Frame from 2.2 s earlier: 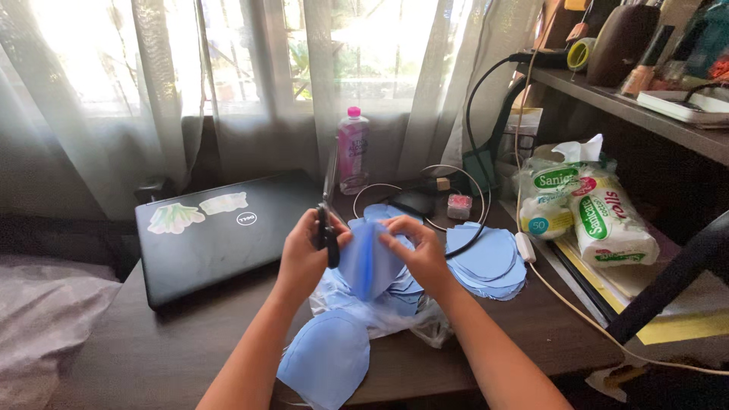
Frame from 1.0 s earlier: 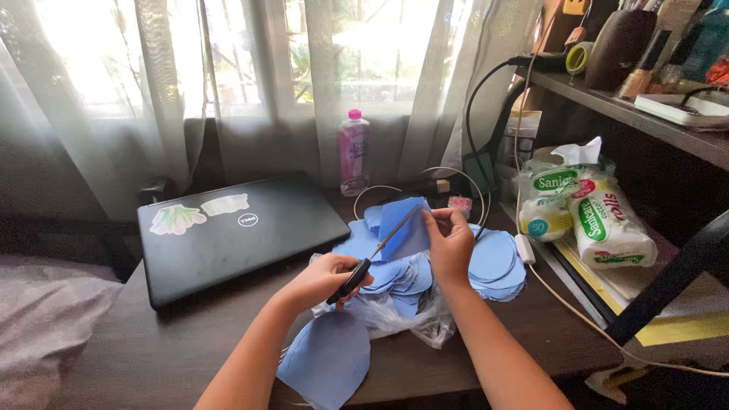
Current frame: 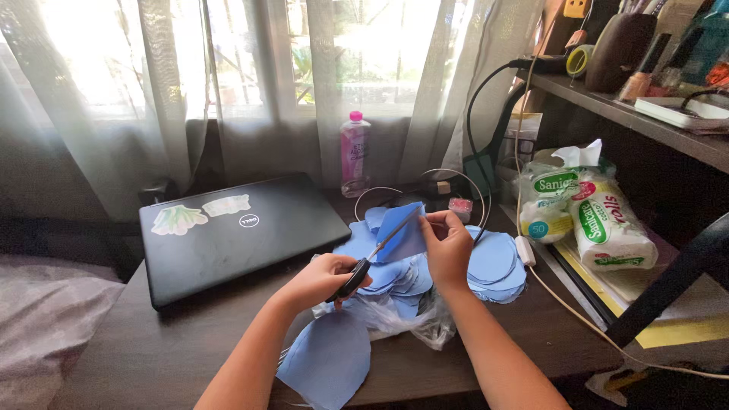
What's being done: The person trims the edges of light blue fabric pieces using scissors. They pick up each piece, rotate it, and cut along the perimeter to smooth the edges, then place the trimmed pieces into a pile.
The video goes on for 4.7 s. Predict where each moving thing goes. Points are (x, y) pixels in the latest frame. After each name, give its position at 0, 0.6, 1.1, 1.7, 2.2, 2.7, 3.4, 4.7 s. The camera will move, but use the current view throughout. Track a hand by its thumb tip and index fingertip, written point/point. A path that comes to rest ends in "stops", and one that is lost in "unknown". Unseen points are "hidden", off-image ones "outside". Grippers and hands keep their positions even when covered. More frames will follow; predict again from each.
black-handled scissors: (376, 252) (344, 221) (332, 210) (337, 215) (339, 216) (374, 252) stops
light blue fabric piece: (402, 231) (384, 253) (363, 251) (364, 252) (389, 248) (405, 231) stops
left hand: (367, 280)/(365, 287) (360, 249)/(345, 241) (352, 233)/(340, 230) (354, 236)/(342, 233) (362, 247)/(343, 225) (372, 292)/(356, 287) (373, 292)/(354, 292) (371, 290)/(368, 289)
right hand: (422, 218)/(425, 221) (392, 235)/(396, 230) (362, 243)/(369, 239) (370, 239)/(378, 240) (398, 223)/(401, 221) (425, 212)/(427, 211) stops

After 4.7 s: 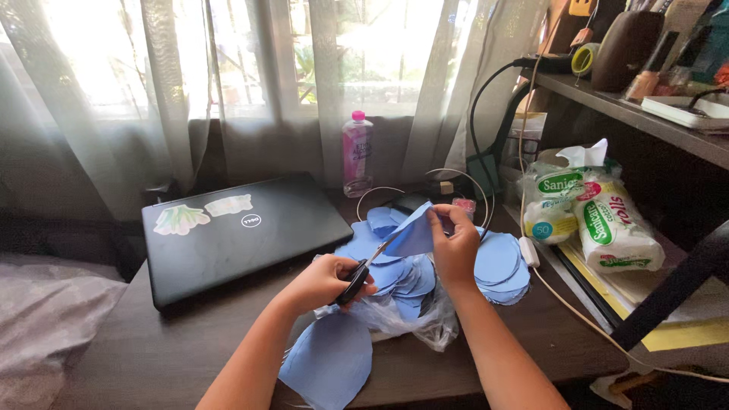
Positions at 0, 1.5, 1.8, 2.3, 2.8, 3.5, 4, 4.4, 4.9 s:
black-handled scissors: (375, 255) (342, 219) (339, 216) (373, 240) (375, 258) (377, 255) (377, 255) (376, 257) (373, 251)
light blue fabric piece: (411, 233) (368, 268) (368, 267) (397, 249) (410, 237) (409, 238) (408, 237) (411, 237) (406, 228)
left hand: (374, 289)/(371, 288) (361, 242)/(349, 236) (358, 239)/(348, 233) (374, 292)/(375, 259) (368, 288)/(369, 293) (372, 283)/(370, 292) (371, 283)/(368, 293) (373, 283)/(370, 293) (376, 287)/(373, 282)
right hand: (429, 212)/(432, 212) (374, 245)/(377, 246) (372, 248)/(374, 243) (407, 224)/(410, 221) (426, 214)/(427, 216) (425, 215)/(425, 218) (425, 216)/(425, 218) (426, 215)/(426, 217) (429, 210)/(432, 211)

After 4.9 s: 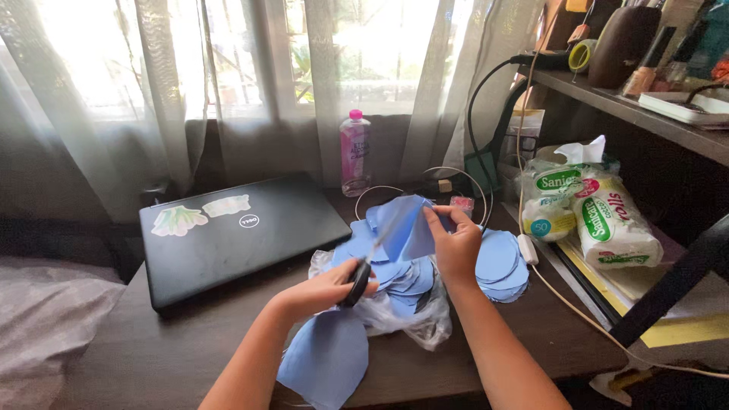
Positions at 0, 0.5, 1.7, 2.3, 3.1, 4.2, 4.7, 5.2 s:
black-handled scissors: (371, 252) (383, 266) (375, 254) (374, 255) (372, 254) (338, 218) (336, 219) (370, 235)
light blue fabric piece: (404, 228) (413, 233) (405, 231) (407, 236) (406, 233) (367, 258) (365, 263) (398, 240)
left hand: (374, 287)/(371, 283) (379, 299)/(369, 294) (369, 284)/(370, 288) (367, 286)/(368, 289) (368, 285)/(368, 291) (354, 242)/(344, 238) (354, 242)/(343, 236) (367, 275)/(361, 263)
right hand: (427, 210)/(430, 211) (431, 211)/(433, 212) (425, 214)/(426, 213) (430, 213)/(428, 213) (430, 212)/(426, 212) (371, 247)/(376, 246) (372, 247)/(375, 248) (413, 221)/(418, 218)

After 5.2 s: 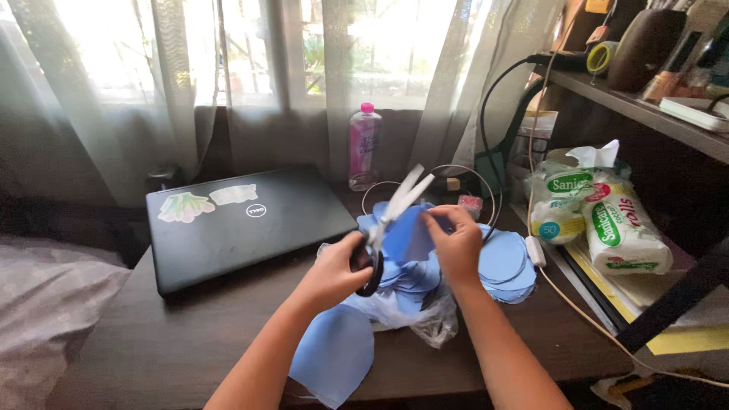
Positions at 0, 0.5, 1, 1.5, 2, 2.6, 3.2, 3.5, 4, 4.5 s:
black-handled scissors: (380, 229) (386, 254) (387, 253) (389, 253) (387, 251) (383, 249) (389, 250) (388, 252) (388, 252) (384, 240)
light blue fabric piece: (407, 236) (419, 228) (419, 229) (417, 228) (419, 228) (417, 227) (414, 224) (413, 228) stops
left hand: (376, 269)/(369, 257) (387, 284)/(379, 286) (388, 283)/(379, 286) (386, 282)/(385, 289) (392, 286)/(374, 282) (384, 283)/(370, 281) (382, 270)/(387, 285) (387, 280)/(382, 289) (385, 281)/(382, 288) (388, 275)/(381, 273)
right hand: (422, 217)/(428, 214) (442, 210)/(446, 210) (438, 211)/(442, 210) stops

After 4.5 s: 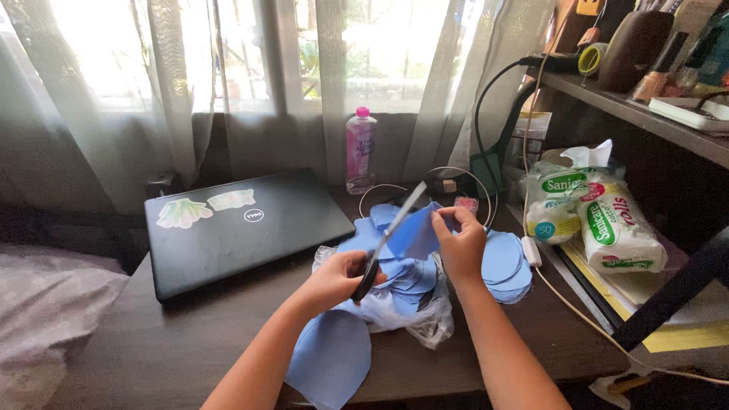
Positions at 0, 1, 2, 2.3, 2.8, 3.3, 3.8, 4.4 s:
black-handled scissors: (380, 244) (341, 210) (344, 204) (377, 241) (376, 254) (376, 255) (370, 233) (352, 209)
light blue fabric piece: (413, 233) (378, 247) (386, 246) (407, 240) (411, 234) (412, 235) (398, 245) (373, 252)
left hand: (385, 279)/(378, 277) (361, 233)/(347, 226) (363, 234)/(346, 221) (380, 283)/(377, 260) (377, 291)/(358, 294) (377, 290)/(366, 291) (379, 271)/(358, 264) (362, 232)/(350, 224)
right hand: (434, 215)/(437, 215) (392, 236)/(396, 237) (398, 227)/(401, 225) (419, 217)/(422, 216) (429, 213)/(431, 210) (427, 214)/(430, 211) (413, 222)/(413, 221) (375, 240)/(380, 237)

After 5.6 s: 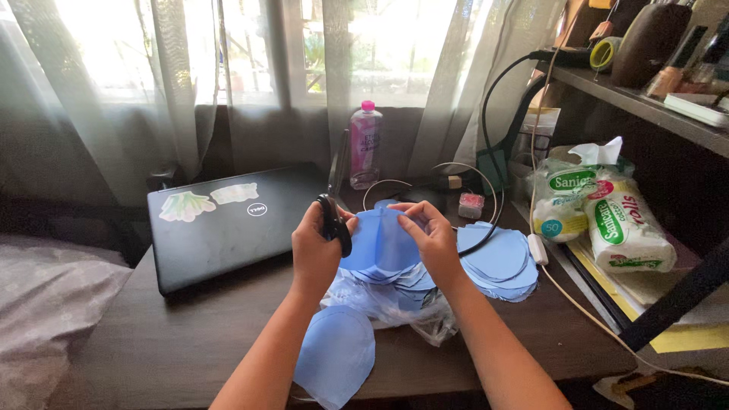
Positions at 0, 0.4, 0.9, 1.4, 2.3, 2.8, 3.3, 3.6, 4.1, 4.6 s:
black-handled scissors: (334, 200) (356, 203) (358, 205) (346, 196) (368, 211) (379, 237) (398, 267) (386, 257) (375, 247) (378, 250)
light blue fabric piece: (379, 239) (374, 253) (382, 253) (389, 243) (400, 246) (408, 238) (400, 227) (424, 235) (406, 229) (412, 233)
left hand: (356, 218)/(345, 216) (366, 226)/(357, 217) (372, 228)/(361, 219) (366, 229)/(350, 214) (379, 255)/(382, 233) (385, 271)/(378, 268) (379, 302)/(395, 296) (381, 284)/(383, 289) (372, 270)/(375, 279) (379, 275)/(367, 283)
right hand: (401, 218)/(403, 222) (376, 238)/(383, 233) (388, 230)/(387, 233) (410, 212)/(410, 213) (405, 224)/(402, 220) (422, 213)/(424, 209) (425, 211)/(420, 202) (423, 208)/(427, 196) (432, 204)/(435, 203) (432, 204)/(434, 203)

